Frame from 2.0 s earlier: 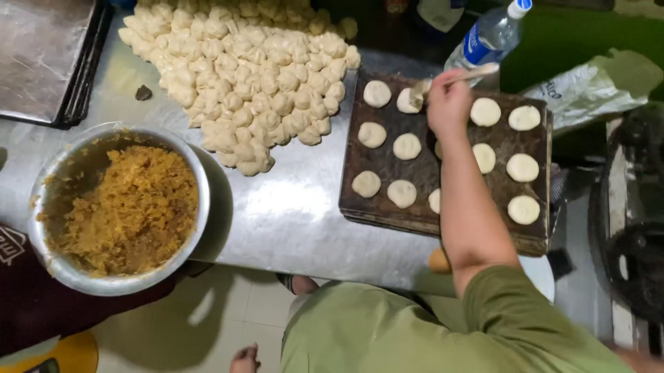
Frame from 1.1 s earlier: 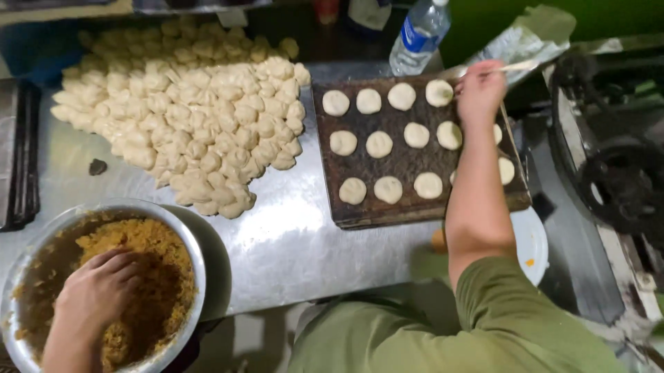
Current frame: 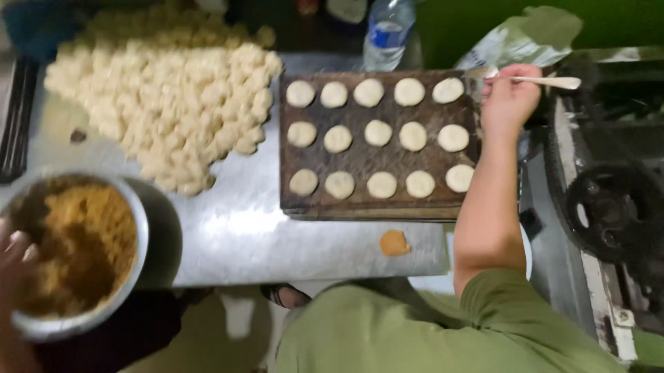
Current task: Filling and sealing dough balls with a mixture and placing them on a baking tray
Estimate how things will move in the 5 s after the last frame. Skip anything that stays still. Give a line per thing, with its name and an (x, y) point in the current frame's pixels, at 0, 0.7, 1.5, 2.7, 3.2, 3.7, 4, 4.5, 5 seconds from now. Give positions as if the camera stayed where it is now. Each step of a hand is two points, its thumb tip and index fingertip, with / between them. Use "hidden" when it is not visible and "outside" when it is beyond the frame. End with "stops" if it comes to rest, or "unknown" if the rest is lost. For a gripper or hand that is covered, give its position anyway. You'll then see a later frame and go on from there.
metal fork: (524, 79) (61, 238) outside stops
dark baking tray with fifteen dough rounds: (380, 141) (380, 141) (384, 132) (379, 177) outside outside hidden hidden hidden
pale dough piece: hidden hidden hidden hidden hidden hidden hidden (176, 189) (198, 205)
left hand: (35, 231)/(39, 236) outside (259, 225)/(255, 211) (261, 295)/(280, 238) (291, 128)/(242, 56) outside unknown
right hand: (501, 78)/(508, 72) (79, 240)/(81, 208) (489, 204)/(500, 200) (655, 244)/(585, 175) (488, 326)/(464, 299) unknown

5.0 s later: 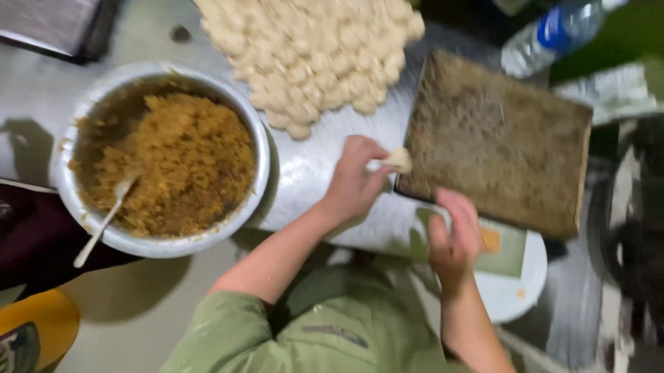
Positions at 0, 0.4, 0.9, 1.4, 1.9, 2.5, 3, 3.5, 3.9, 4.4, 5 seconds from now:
pale dough piece: (396, 161) (423, 201) (378, 226) (304, 270) (176, 213) (197, 212) (211, 224) (266, 173) (351, 179) (362, 208) (352, 218)
left hand: (392, 166)/(384, 161) (423, 215)/(415, 194) (367, 218)/(364, 219) (327, 286)/(292, 265) (185, 268)/(163, 260) (173, 267)/(162, 261) (166, 269)/(153, 262) (232, 183)/(243, 165) (343, 186)/(336, 176) (368, 213)/(361, 202) (351, 223)/(351, 219)
right hand: (436, 219)/(443, 200) (422, 210)/(427, 188) (380, 227)/(376, 219) (315, 243)/(311, 246) (173, 225)/(176, 219) (186, 217)/(191, 219) (194, 229)/(207, 228) (267, 182)/(255, 166) (358, 173)/(355, 165) (376, 204)/(365, 191) (356, 224)/(356, 216)

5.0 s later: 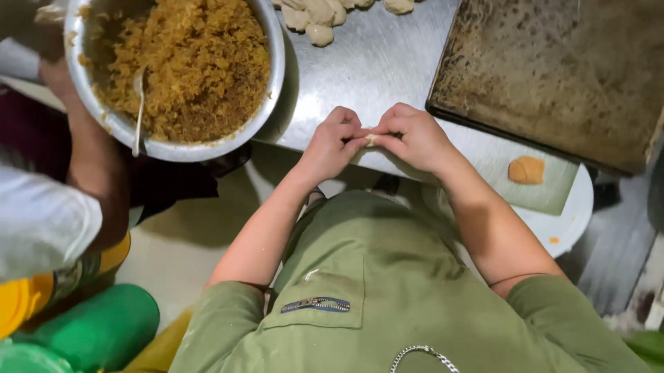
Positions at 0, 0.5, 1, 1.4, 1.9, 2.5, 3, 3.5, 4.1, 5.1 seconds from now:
pale dough piece: (370, 139) (375, 141) (373, 133) (371, 128) (389, 131) (468, 70) stops
pale dough piece: hidden hidden hidden hidden (323, 37) (379, 11) (373, 124) (296, 181) (177, 113) (256, 88)
left hand: (368, 140)/(368, 135) (361, 142)/(363, 130) (361, 151)/(366, 132) (358, 156)/(361, 130) (331, 51)/(320, 20) (385, 24)/(374, 22) (372, 114)/(370, 114) (303, 218)/(263, 153) (197, 159)/(203, 166) (212, 143)/(205, 117)
right hand: (374, 141)/(375, 133) (371, 143)/(376, 132) (353, 162)/(373, 128) (349, 163)/(369, 124) (401, 131)/(403, 125) (488, 117)/(478, 108) (383, 137)/(384, 132) (297, 165)/(295, 157) (178, 128)/(182, 125) (243, 70)/(230, 79)

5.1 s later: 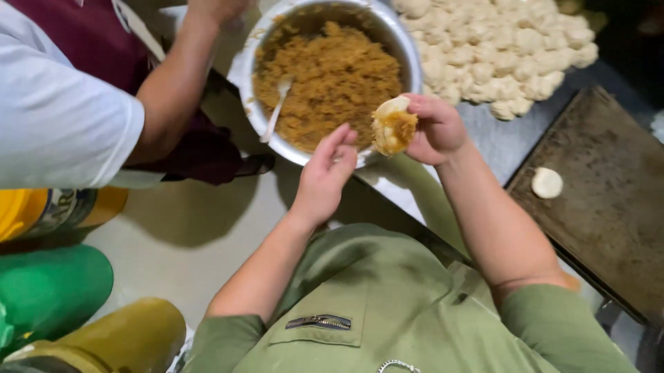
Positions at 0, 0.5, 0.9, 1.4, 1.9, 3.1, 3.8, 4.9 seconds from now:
pale dough piece: (393, 125) (455, 171) (465, 193) (448, 206) (448, 210) (569, 142) stops
pale dough piece: hidden hidden hidden hidden hidden (493, 196) (337, 134) (397, 131)
left hand: (354, 154)/(349, 131) (460, 162)/(459, 159) (473, 195)/(469, 183) (451, 212)/(448, 208) (446, 212)/(444, 208) (479, 184)/(479, 184) (321, 175)/(284, 161) (374, 116)/(391, 105)
right hand: (409, 110)/(396, 113) (473, 176)/(472, 163) (490, 215)/(489, 179) (460, 213)/(462, 206) (455, 216)/(459, 219) (468, 197)/(470, 189) (337, 130)/(339, 128) (413, 136)/(397, 115)

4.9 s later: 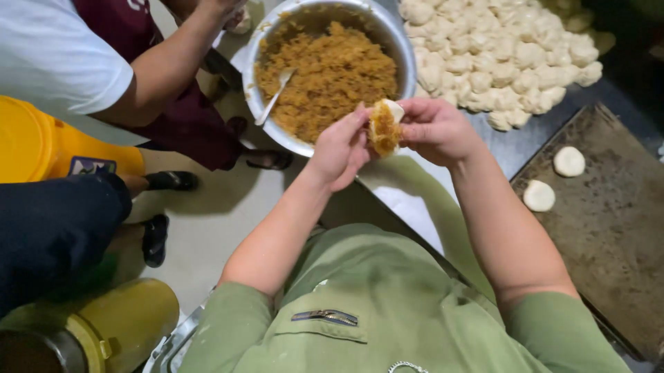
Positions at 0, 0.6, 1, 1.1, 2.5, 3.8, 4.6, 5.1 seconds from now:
pale dough piece: (385, 126) (420, 185) (420, 205) (422, 210) (418, 202) (599, 123) stops
pale dough piece: hidden hidden hidden hidden hidden (570, 155) (420, 212) (312, 112)
left hand: (365, 111)/(383, 103) (434, 188)/(433, 183) (433, 214)/(437, 210) (425, 213)/(425, 209) (437, 223)/(438, 203) (596, 146)/(587, 142) (428, 221)/(412, 184) (294, 147)/(267, 132)
right hand: (401, 133)/(388, 112) (453, 208)/(448, 172) (438, 212)/(438, 209) (434, 213)/(439, 213) (436, 210)/(437, 193) (616, 201)/(634, 183) (436, 210)/(435, 207) (300, 108)/(300, 103)

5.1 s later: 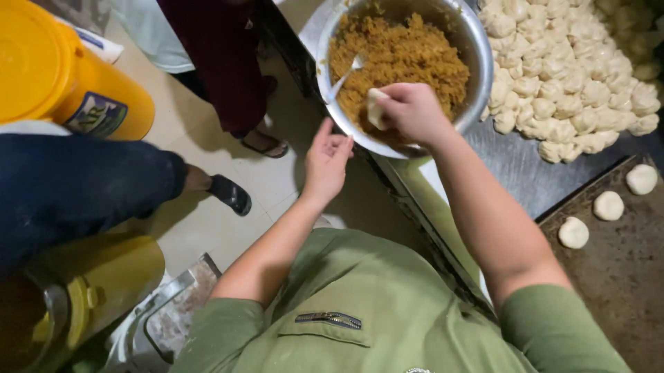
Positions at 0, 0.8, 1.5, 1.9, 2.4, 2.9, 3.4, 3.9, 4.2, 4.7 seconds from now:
pale dough piece: (378, 108) (426, 106) (490, 208) (462, 229) (473, 231) (503, 247) (594, 280) stops
pale dough piece: hidden hidden hidden hidden hidden hidden (555, 149) (531, 246) (482, 224) (391, 131)
left hand: (352, 140)/(325, 117) (375, 105)/(374, 80) (503, 213)/(504, 204) (476, 236)/(481, 233) (478, 231)/(480, 228) (515, 220)/(515, 214) (560, 163)/(565, 156) (579, 250)/(577, 251) (511, 218)/(516, 209) (381, 152)/(329, 110)
right hand: (374, 103)/(373, 97) (443, 108)/(440, 98) (508, 231)/(522, 204) (478, 236)/(479, 233) (481, 237)/(483, 247) (527, 259)/(533, 257) (612, 313)/(609, 310) (567, 268)/(582, 255) (516, 251)/(516, 250) (396, 122)/(393, 119)

